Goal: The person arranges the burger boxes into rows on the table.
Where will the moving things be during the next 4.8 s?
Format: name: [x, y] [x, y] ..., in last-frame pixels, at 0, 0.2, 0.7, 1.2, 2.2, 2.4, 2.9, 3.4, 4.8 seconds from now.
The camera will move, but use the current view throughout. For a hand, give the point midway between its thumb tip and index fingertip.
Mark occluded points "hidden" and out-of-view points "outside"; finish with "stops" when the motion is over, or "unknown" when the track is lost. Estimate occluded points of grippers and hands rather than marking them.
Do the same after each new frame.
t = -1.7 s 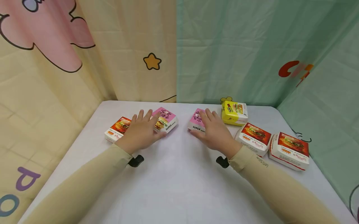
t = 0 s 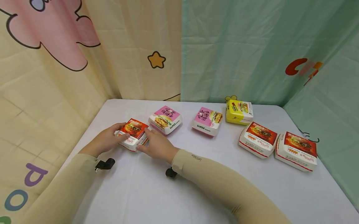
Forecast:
red and white burger box: [133, 134] [133, 135] [135, 139] [138, 144] [149, 151] [151, 151] [152, 151] stops
left hand: [126, 130] [126, 131] [128, 136] [130, 141] [141, 150] [142, 150] [144, 150] stops
right hand: [139, 138] [139, 139] [141, 141] [143, 144] [156, 150] [158, 150] [160, 150] [162, 149] [162, 149]

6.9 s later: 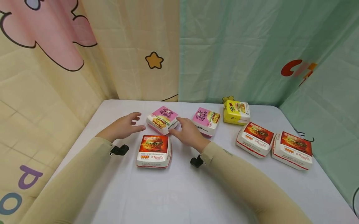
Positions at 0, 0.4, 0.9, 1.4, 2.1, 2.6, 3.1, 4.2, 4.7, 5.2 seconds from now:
left hand: [142, 121] [150, 116] [155, 117] [154, 118] [154, 118] [153, 120] [151, 121] stops

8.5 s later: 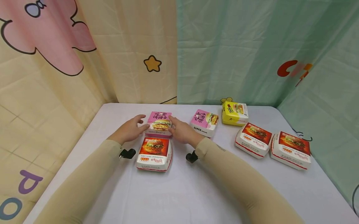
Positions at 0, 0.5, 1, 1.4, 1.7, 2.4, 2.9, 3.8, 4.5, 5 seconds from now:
left hand: [146, 121] [149, 113] [177, 119] [196, 125] [200, 125] [200, 124] [200, 124] [196, 126] [189, 124] [189, 124]
right hand: [166, 122] [177, 122] [204, 111] [209, 112] [209, 115] [207, 118] [207, 118] [205, 121] [203, 124] [202, 125]

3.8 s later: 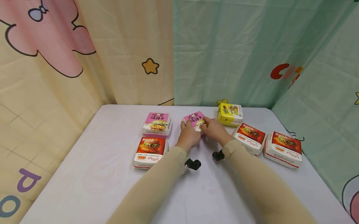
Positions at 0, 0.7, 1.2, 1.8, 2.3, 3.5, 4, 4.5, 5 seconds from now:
left hand: [192, 126] [186, 125] [186, 124] [185, 125] [183, 125] [181, 124] stops
right hand: [201, 121] [199, 125] [199, 125] [198, 126] [198, 126] [195, 127] stops

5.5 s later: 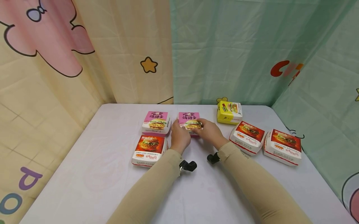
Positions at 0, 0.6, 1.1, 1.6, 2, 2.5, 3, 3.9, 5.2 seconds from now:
red and white burger box: [247, 138] [247, 138] [247, 138] [247, 138] [247, 138] [246, 138] [244, 138] [243, 139] [240, 141]
left hand: [179, 122] [178, 122] [179, 120] [189, 117] [208, 120] unknown
right hand: [194, 125] [195, 125] [197, 126] [202, 125] [230, 118] [247, 126] [244, 131] [244, 133] [243, 134]

